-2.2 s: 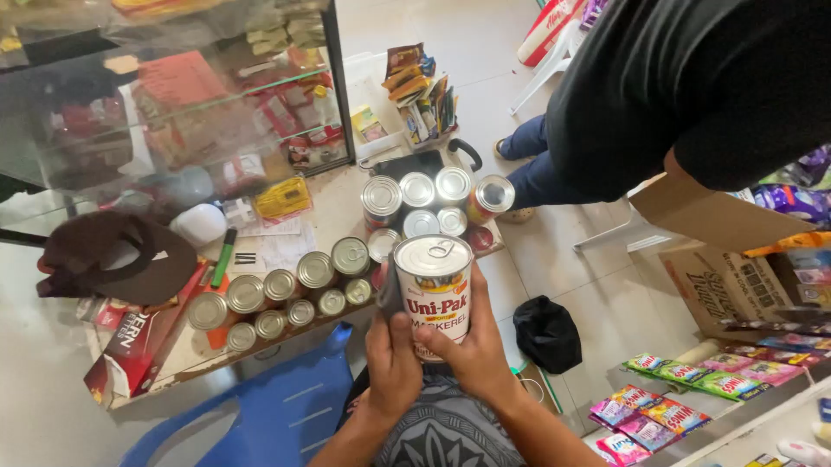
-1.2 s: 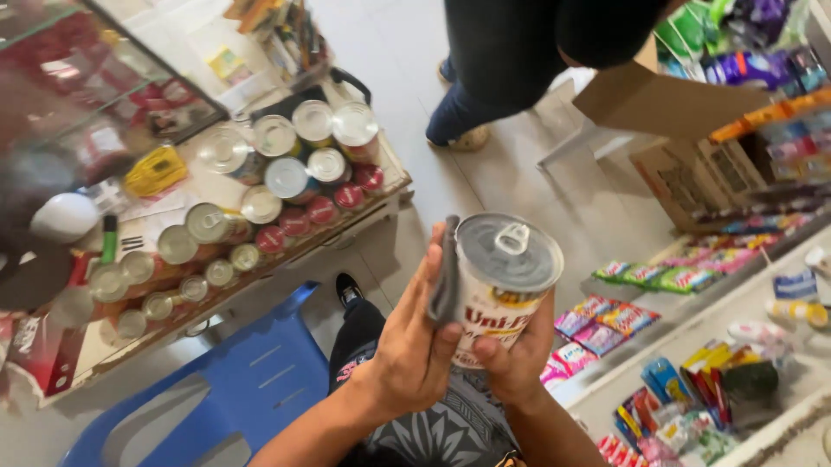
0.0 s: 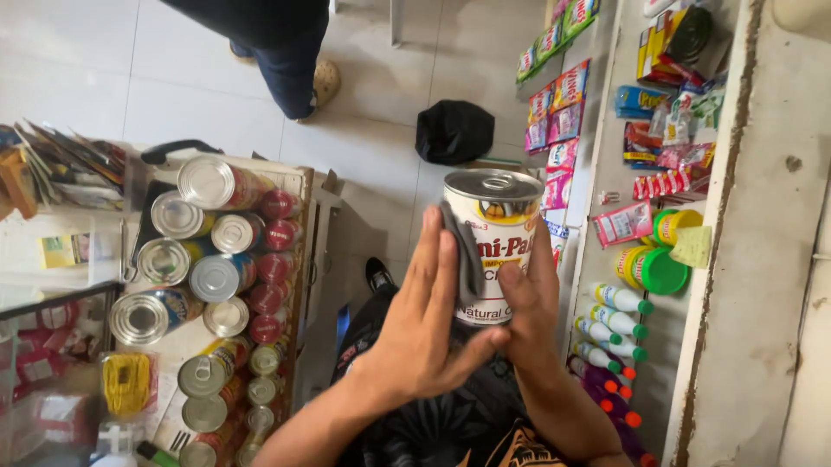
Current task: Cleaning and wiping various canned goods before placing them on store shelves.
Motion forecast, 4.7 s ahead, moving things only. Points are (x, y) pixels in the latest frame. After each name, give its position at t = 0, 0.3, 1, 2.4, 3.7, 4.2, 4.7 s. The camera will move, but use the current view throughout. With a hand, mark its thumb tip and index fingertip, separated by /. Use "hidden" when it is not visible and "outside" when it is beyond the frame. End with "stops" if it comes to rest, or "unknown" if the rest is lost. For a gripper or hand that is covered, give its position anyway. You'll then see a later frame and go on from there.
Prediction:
white Uni-Pak mackerel can: (492, 246) (496, 243) (508, 257) (470, 273) (446, 279) (499, 258) (500, 252)
dark grey wiping cloth: (462, 253) (464, 251) (480, 308) (430, 268) (409, 258) (459, 274) (462, 302)
left hand: (505, 328)/(450, 238) (497, 326)/(452, 233) (508, 385)/(467, 295) (483, 356)/(411, 248) (453, 334)/(395, 232) (491, 354)/(447, 254) (487, 341)/(448, 267)
right hand: (504, 270)/(507, 198) (504, 266)/(515, 202) (513, 292)/(517, 229) (464, 326)/(501, 226) (428, 318)/(454, 241) (494, 292)/(514, 221) (487, 297)/(524, 220)

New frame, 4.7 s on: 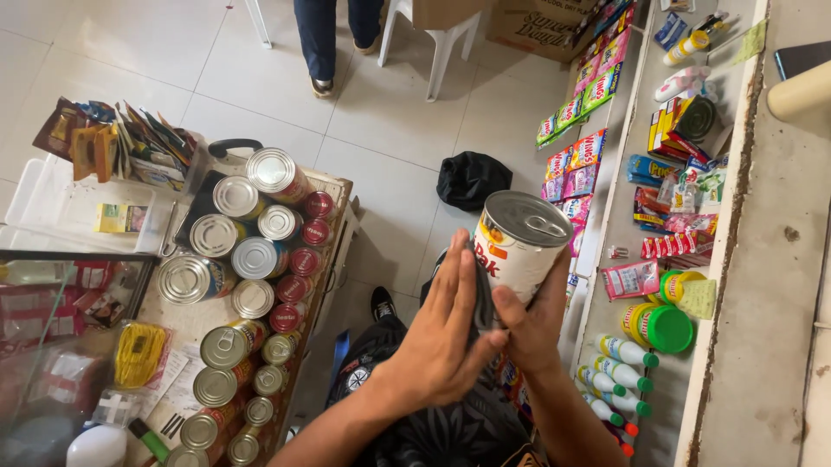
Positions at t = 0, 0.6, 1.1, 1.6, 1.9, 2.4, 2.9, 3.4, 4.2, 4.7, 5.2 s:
white Uni-Pak mackerel can: (518, 253) (495, 279) (481, 257) (492, 246) (463, 273) (504, 246) (502, 245) (486, 282) (491, 263) (473, 275) (509, 253)
dark grey wiping cloth: (482, 292) (426, 235) (434, 256) (449, 265) (421, 235) (459, 278) (466, 272) (436, 262) (447, 288) (431, 265) (430, 246)
left hand: (502, 332)/(473, 256) (423, 257)/(409, 186) (438, 271)/(428, 204) (461, 290)/(442, 220) (422, 259)/(410, 194) (476, 296)/(450, 224) (485, 298)/(453, 218) (450, 275)/(425, 205) (468, 303)/(428, 227) (450, 279)/(417, 204) (434, 273)/(410, 198)
right hand: (504, 293)/(542, 226) (477, 312)/(524, 233) (445, 299)/(519, 217) (462, 280)/(523, 214) (448, 329)/(480, 240) (483, 295)/(519, 223) (474, 294)/(532, 212) (483, 326)/(529, 227) (462, 316)/(549, 240) (439, 320)/(523, 246) (497, 288)/(569, 214)

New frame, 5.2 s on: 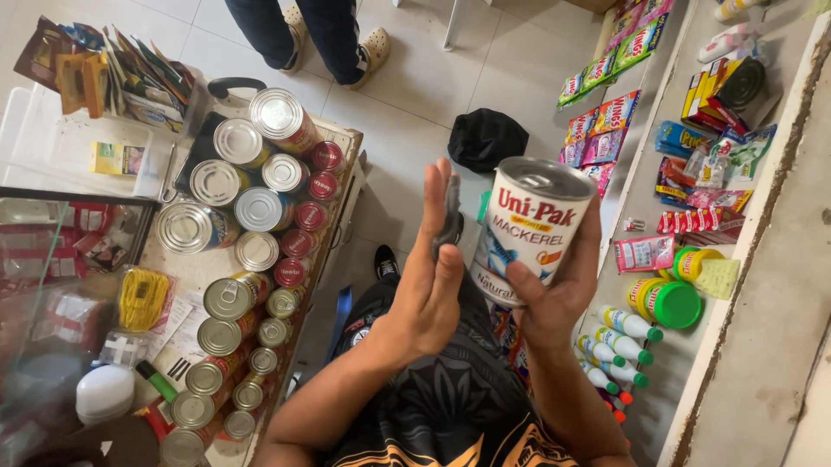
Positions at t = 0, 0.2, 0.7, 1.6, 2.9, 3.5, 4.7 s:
white Uni-Pak mackerel can: (530, 231) (507, 237) (522, 216) (507, 234) (447, 228) (494, 252) (501, 211)
dark grey wiping cloth: (449, 218) (464, 222) (478, 250) (453, 232) (378, 265) (424, 253) (457, 237)
left hand: (452, 248)/(430, 164) (478, 242)/(442, 159) (493, 275)/(465, 198) (455, 247)/(452, 183) (392, 290)/(359, 222) (433, 278)/(405, 209) (477, 266)/(445, 196)
right hand: (514, 267)/(598, 192) (480, 293)/(551, 207) (492, 259)/(582, 190) (465, 281)/(566, 207) (440, 286)/(456, 203) (473, 309)/(516, 206) (497, 246)/(537, 166)

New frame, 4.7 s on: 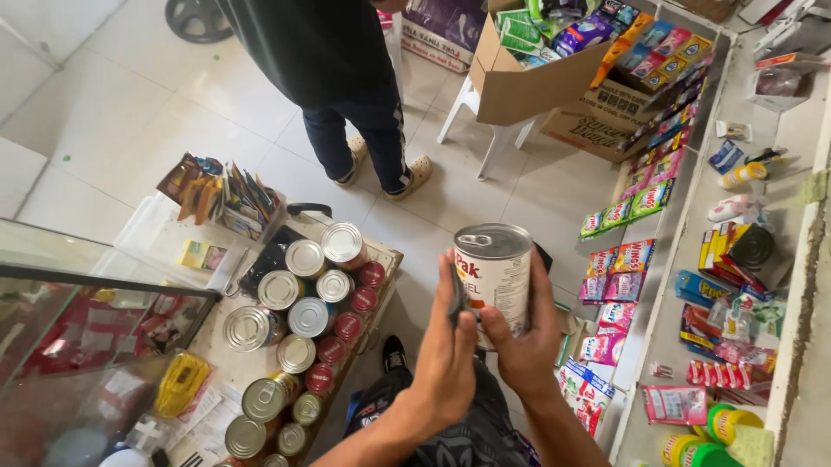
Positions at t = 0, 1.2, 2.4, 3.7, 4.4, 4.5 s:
white Uni-Pak mackerel can: (492, 280) (433, 311) (500, 268) (526, 303) (634, 404) (616, 395)
dark grey wiping cloth: (454, 292) (367, 292) (453, 306) (497, 264) (616, 337) (625, 310)
left hand: (470, 318)/(448, 258) (356, 305)/(356, 257) (455, 331)/(447, 279) (508, 276)/(507, 234) (603, 347)/(621, 303) (614, 321)/(638, 280)
right hand: (486, 309)/(524, 248) (424, 342)/(446, 270) (479, 291)/(527, 238) (501, 329)/(551, 294) (613, 410)/(677, 422) (589, 402)/(658, 416)

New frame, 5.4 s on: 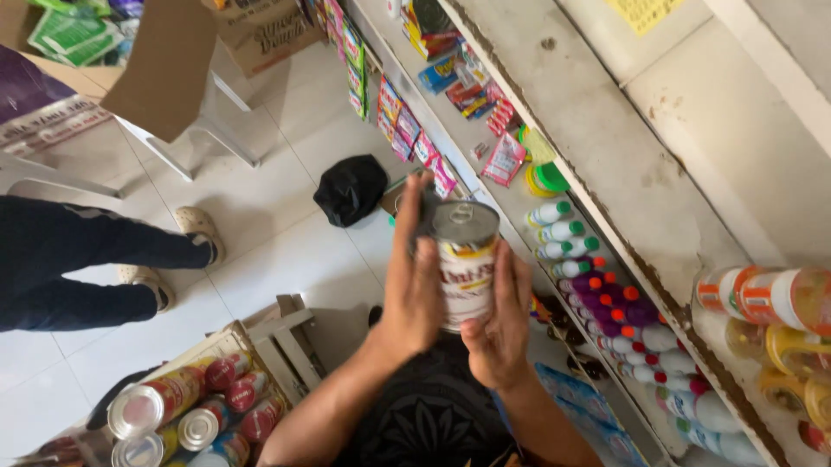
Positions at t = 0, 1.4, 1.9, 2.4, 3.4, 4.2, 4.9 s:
white Uni-Pak mackerel can: (465, 263) (535, 234) (505, 243) (473, 275) (490, 275) (521, 244) (518, 252)
dark grey wiping cloth: (426, 211) (460, 267) (472, 267) (441, 222) (457, 238) (488, 298) (494, 286)
left hand: (430, 242)/(413, 180) (450, 276)/(445, 229) (483, 304)/(462, 241) (447, 248)/(427, 188) (467, 265)/(448, 204) (489, 336)/(482, 272) (492, 325)/(492, 263)
right hand: (468, 321)/(500, 246) (515, 261)/(591, 218) (491, 272)/(548, 224) (455, 304)/(511, 245) (484, 307)/(527, 242) (501, 266)/(556, 216) (508, 279)/(554, 232)

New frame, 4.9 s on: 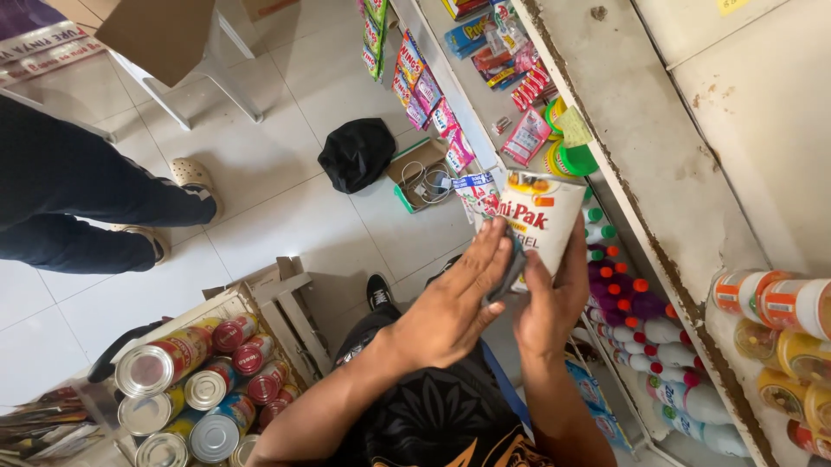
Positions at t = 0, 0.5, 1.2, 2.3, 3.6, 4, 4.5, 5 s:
white Uni-Pak mackerel can: (536, 227) (491, 241) (495, 258) (508, 258) (510, 241) (492, 251) (520, 232) (520, 275)
dark grey wiping cloth: (510, 263) (462, 193) (467, 231) (497, 230) (474, 253) (491, 210) (474, 253) (523, 228)
left hand: (506, 304)/(510, 238) (465, 215)/(457, 146) (473, 265)/(462, 191) (508, 264)/(497, 191) (463, 282)/(470, 228) (492, 230)/(485, 169) (467, 284)/(469, 225) (521, 262)/(518, 190)
right hand: (523, 255)/(576, 207) (471, 272)/(524, 209) (531, 264)/(517, 211) (519, 266)/(531, 214) (520, 235)/(534, 209) (505, 248)/(503, 216) (524, 236)/(534, 209) (531, 268)/(537, 237)

